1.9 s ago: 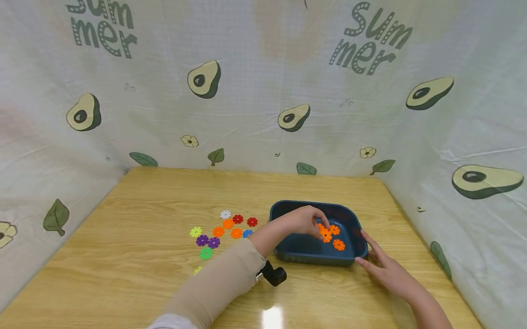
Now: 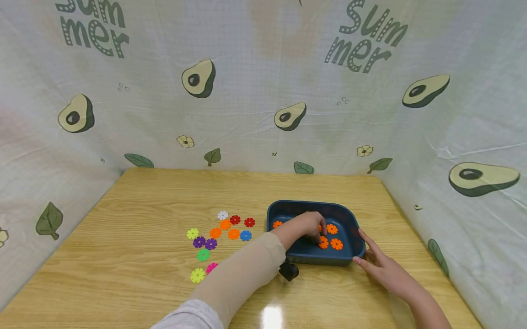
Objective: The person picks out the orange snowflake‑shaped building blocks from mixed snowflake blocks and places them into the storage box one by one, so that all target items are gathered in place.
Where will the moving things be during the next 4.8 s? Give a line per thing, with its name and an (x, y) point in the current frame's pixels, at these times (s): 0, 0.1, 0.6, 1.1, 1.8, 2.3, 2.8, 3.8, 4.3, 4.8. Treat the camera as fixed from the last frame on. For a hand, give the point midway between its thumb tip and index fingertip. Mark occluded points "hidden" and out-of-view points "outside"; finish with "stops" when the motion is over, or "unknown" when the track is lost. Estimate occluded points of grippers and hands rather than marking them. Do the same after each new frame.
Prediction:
left hand: (326, 244) (326, 244) (327, 243) (326, 238) (307, 243) (276, 241) (244, 234) (217, 237) stops

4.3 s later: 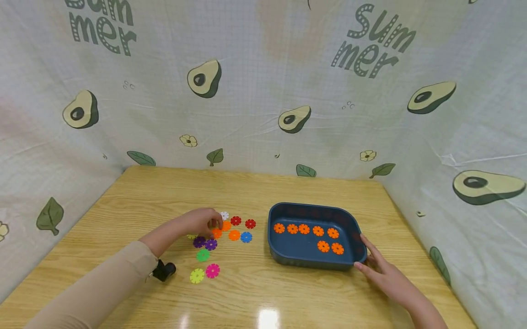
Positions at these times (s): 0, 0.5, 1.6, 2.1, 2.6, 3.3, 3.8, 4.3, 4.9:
orange snowflake block: (217, 233) (216, 233) (227, 229) (250, 227) (279, 227) (305, 227) (310, 226) (315, 223) (313, 232)
left hand: (217, 238) (217, 239) (228, 233) (251, 233) (282, 232) (308, 231) (314, 230) (318, 227) (316, 235)

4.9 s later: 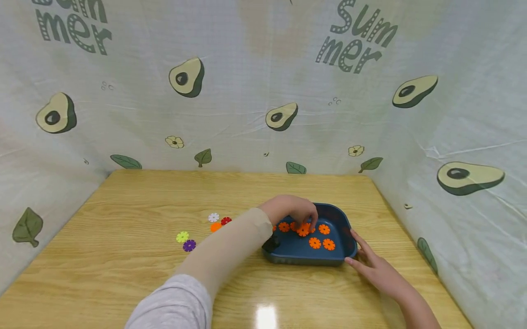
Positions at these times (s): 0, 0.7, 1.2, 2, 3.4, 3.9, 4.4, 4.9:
orange snowflake block: (303, 230) (302, 239) (301, 241) stops
left hand: (307, 233) (304, 238) (305, 241) (305, 240) (274, 239) (253, 244) (235, 240) (220, 235)

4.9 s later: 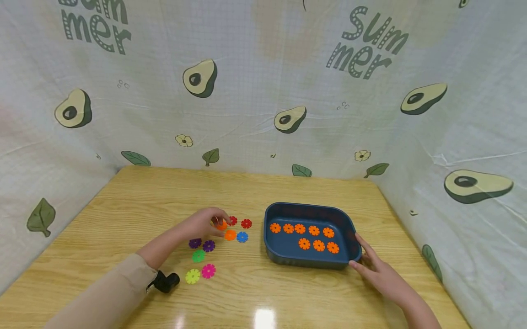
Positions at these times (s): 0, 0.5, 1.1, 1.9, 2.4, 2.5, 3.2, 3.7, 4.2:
orange snowflake block: (221, 225) (221, 225) (222, 225) (220, 224) (222, 223) (224, 222) (249, 222) (272, 222) (282, 224)
left hand: (226, 233) (220, 231) (223, 230) (222, 230) (224, 227) (226, 226) (252, 227) (275, 228) (285, 227)

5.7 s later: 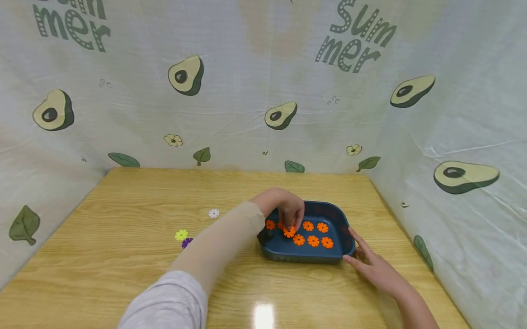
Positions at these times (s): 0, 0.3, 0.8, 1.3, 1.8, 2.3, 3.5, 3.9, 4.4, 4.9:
left hand: (294, 231) (293, 235) (291, 238) (289, 238) (292, 236) (290, 231) (259, 237) (241, 238) (228, 240) (225, 240)

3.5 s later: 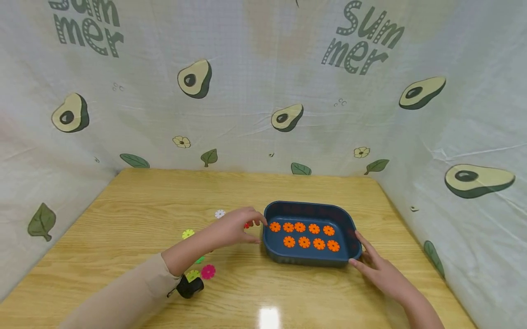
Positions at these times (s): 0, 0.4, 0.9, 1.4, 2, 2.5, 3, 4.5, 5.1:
orange snowflake block: hidden (230, 235) (230, 235) (230, 235) (229, 235) (229, 235) (228, 233) (273, 226) (279, 230)
left hand: (264, 238) (246, 239) (233, 240) (231, 240) (229, 241) (228, 240) (229, 237) (276, 230) (283, 233)

